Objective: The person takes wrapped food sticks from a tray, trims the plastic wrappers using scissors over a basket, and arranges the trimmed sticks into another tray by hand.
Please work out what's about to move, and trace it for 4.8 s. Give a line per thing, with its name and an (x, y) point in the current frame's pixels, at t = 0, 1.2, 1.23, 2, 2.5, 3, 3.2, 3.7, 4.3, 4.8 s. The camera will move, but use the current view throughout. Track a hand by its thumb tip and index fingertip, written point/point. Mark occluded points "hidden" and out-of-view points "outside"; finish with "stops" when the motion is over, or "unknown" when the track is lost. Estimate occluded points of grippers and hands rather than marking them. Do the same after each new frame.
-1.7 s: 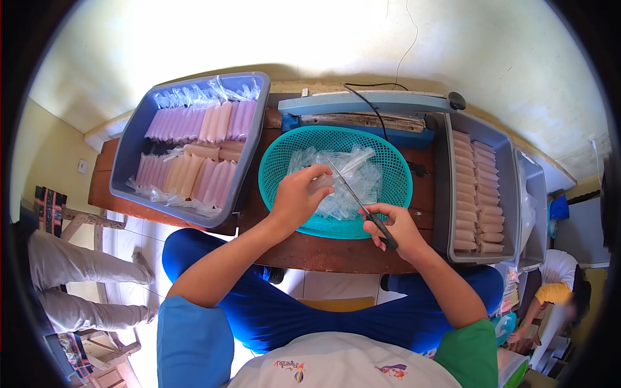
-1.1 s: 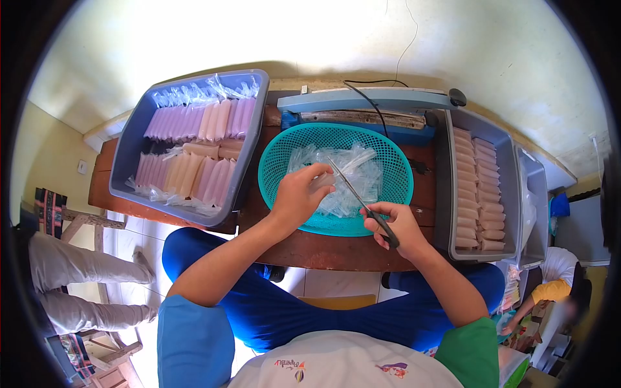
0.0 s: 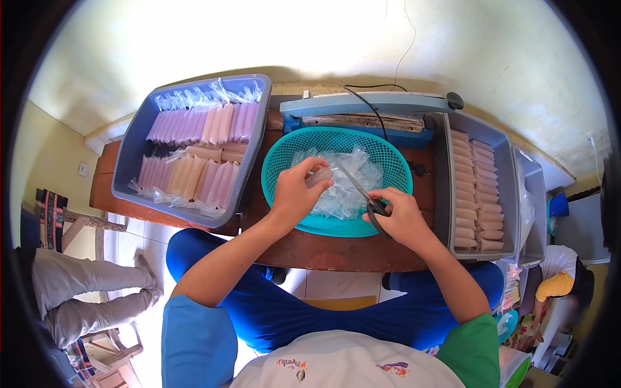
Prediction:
black-handled scissors: (365, 194) (347, 194) (347, 194) (361, 194) stops
tan wrapped food stick: (318, 178) (320, 169) (322, 169) (386, 199) (443, 205) (500, 194) (506, 189) (500, 193) (495, 195) (494, 198)
left hand: (332, 184)/(326, 166) (330, 171)/(323, 158) (331, 171)/(326, 159) (376, 186)/(378, 170) (428, 207)/(430, 191) (490, 200)/(486, 188) (509, 182)/(504, 185) (499, 183)/(496, 183) (489, 196)/(489, 187) (480, 199)/(487, 192)
right hand: (365, 218)/(371, 196) (358, 201)/(358, 194) (356, 201)/(356, 192) (394, 220)/(390, 199) (455, 222)/(452, 205) (506, 193)/(506, 189) (504, 192)/(505, 187) (507, 192)/(505, 186) (501, 195)/(501, 187) (501, 196)/(501, 194)

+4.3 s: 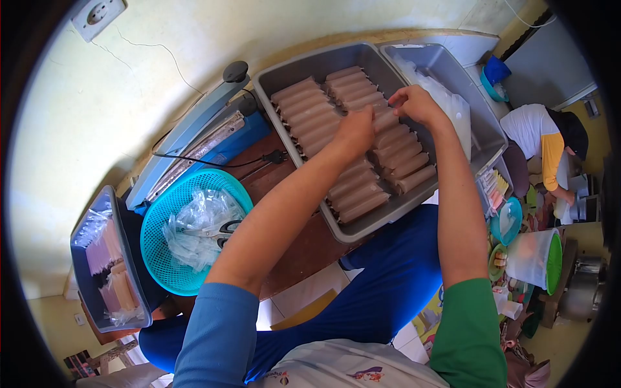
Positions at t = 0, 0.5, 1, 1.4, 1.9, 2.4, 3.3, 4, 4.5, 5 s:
left hand: (377, 127)/(370, 116) (367, 137)/(374, 122) (363, 135)/(372, 124) (367, 130)/(369, 127) (369, 133)/(375, 126) (369, 138)/(375, 131) (376, 144)/(371, 141) (373, 119)/(369, 117) (300, 164)/(295, 157) (156, 282)/(154, 278)
right hand: (397, 112)/(391, 102) (396, 114)/(396, 110) (393, 112)/(397, 111) (390, 113)/(397, 117) (392, 117)/(396, 121) (393, 117)/(399, 121) (390, 115)/(398, 119) (394, 142)/(399, 145) (372, 145)/(380, 150) (229, 234)/(231, 229)

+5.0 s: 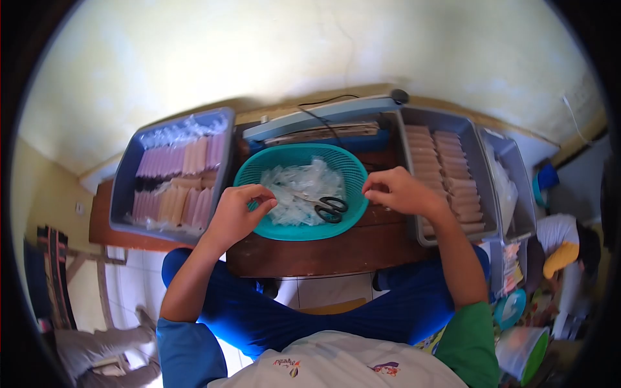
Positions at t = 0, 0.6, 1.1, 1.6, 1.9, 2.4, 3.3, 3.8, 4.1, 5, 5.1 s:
black-handled scissors: (321, 205) (321, 205) (321, 205) (321, 205) (321, 205) (321, 205) (321, 205) (321, 205) (325, 209) (332, 202) (336, 205)
tan wrapped food stick: hidden hidden hidden (176, 210) (178, 209) (177, 200) (211, 195) (268, 182) (284, 187) (275, 182) (274, 181)
left hand: (274, 202)/(271, 199) (170, 204)/(168, 202) (168, 206)/(166, 204) (177, 224)/(172, 217) (177, 224)/(174, 214) (173, 206)/(175, 203) (219, 199)/(212, 182) (270, 169)/(277, 166) (282, 169)/(294, 171) (282, 176)/(279, 171) (280, 177)/(277, 170)
right hand: (370, 195)/(368, 193) (213, 209)/(214, 206) (178, 197)/(175, 196) (182, 200)/(180, 199) (183, 201)/(183, 200) (186, 192)/(184, 191) (217, 198)/(211, 185) (305, 197)/(304, 187) (317, 205)/(316, 194) (327, 219)/(324, 200) (328, 222)/(326, 204)

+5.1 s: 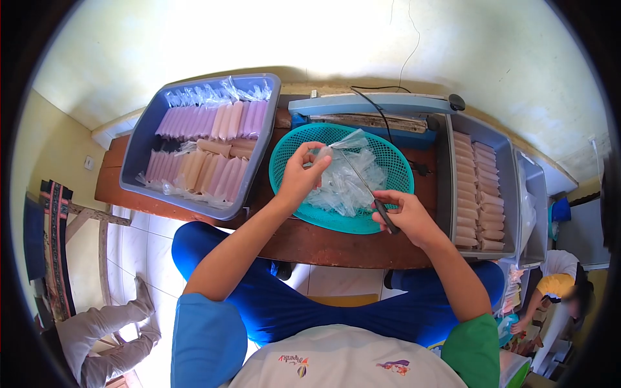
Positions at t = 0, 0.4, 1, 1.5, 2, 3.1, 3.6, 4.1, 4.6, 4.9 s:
black-handled scissors: (374, 197) (370, 196) (373, 199) (372, 198) (373, 199) (375, 200) (368, 193) (348, 198) (368, 192) (368, 192)
tan wrapped food stick: (320, 162) (318, 160) (326, 168) (330, 171) (331, 174) (332, 175) (329, 170) (330, 165) (373, 196) (420, 187)
left hand: (329, 159)/(324, 151) (328, 159)/(323, 147) (338, 172)/(333, 154) (341, 178)/(337, 159) (342, 181)/(344, 165) (341, 182)/(343, 166) (337, 173)/(331, 154) (335, 166)/(331, 159) (379, 191)/(378, 180) (409, 196)/(408, 177)
right hand: (373, 216)/(371, 196) (371, 217)/(366, 203) (372, 207)/(365, 202) (371, 206)/(364, 201) (371, 205)/(364, 202) (371, 206)/(368, 204) (366, 209)/(369, 192) (355, 205)/(351, 193) (389, 187)/(386, 178) (441, 179)/(436, 173)

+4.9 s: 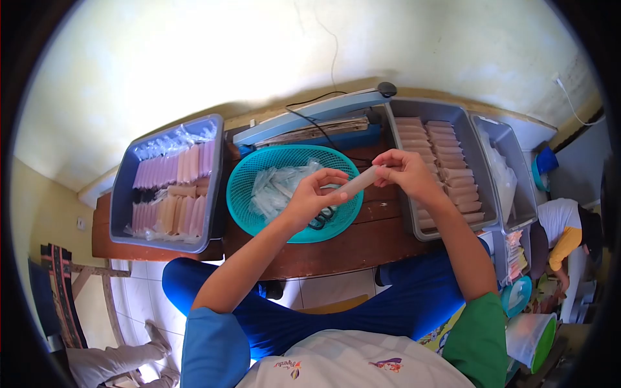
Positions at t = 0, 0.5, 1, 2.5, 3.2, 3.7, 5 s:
tan wrapped food stick: (358, 183) (428, 176) (458, 159) (455, 165) (454, 166) (455, 165) hidden
left hand: (346, 195)/(345, 177) (418, 176)/(414, 167) (454, 157)/(451, 151) (442, 162)/(444, 159) (445, 163)/(444, 159) (441, 171)/(440, 167) (429, 165)/(428, 162)
right hand: (377, 170)/(374, 165) (446, 176)/(442, 168) (469, 163)/(468, 156) (466, 165)/(464, 161) (463, 167)/(461, 164) (460, 165)/(460, 161) (448, 176)/(449, 174)

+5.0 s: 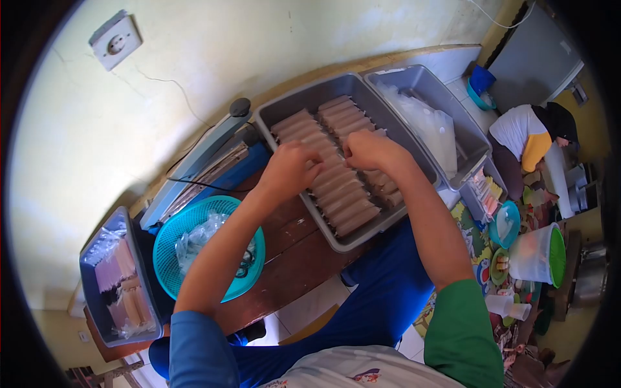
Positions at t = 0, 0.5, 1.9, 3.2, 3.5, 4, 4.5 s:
tan wrapped food stick: hidden hidden (134, 312) (121, 310) (142, 303) (194, 274) (189, 282)
left hand: (319, 167)/(317, 163) (193, 271)/(190, 268) (127, 315)/(123, 312) (116, 318)/(117, 315) (143, 323)/(140, 318) (181, 278)/(188, 274) (174, 268)/(187, 268)
right hand: (353, 164)/(355, 160) (256, 236)/(256, 229) (130, 300)/(127, 300) (125, 297)/(117, 299) (151, 289)/(135, 291) (212, 280)/(202, 270) (205, 282)/(203, 271)

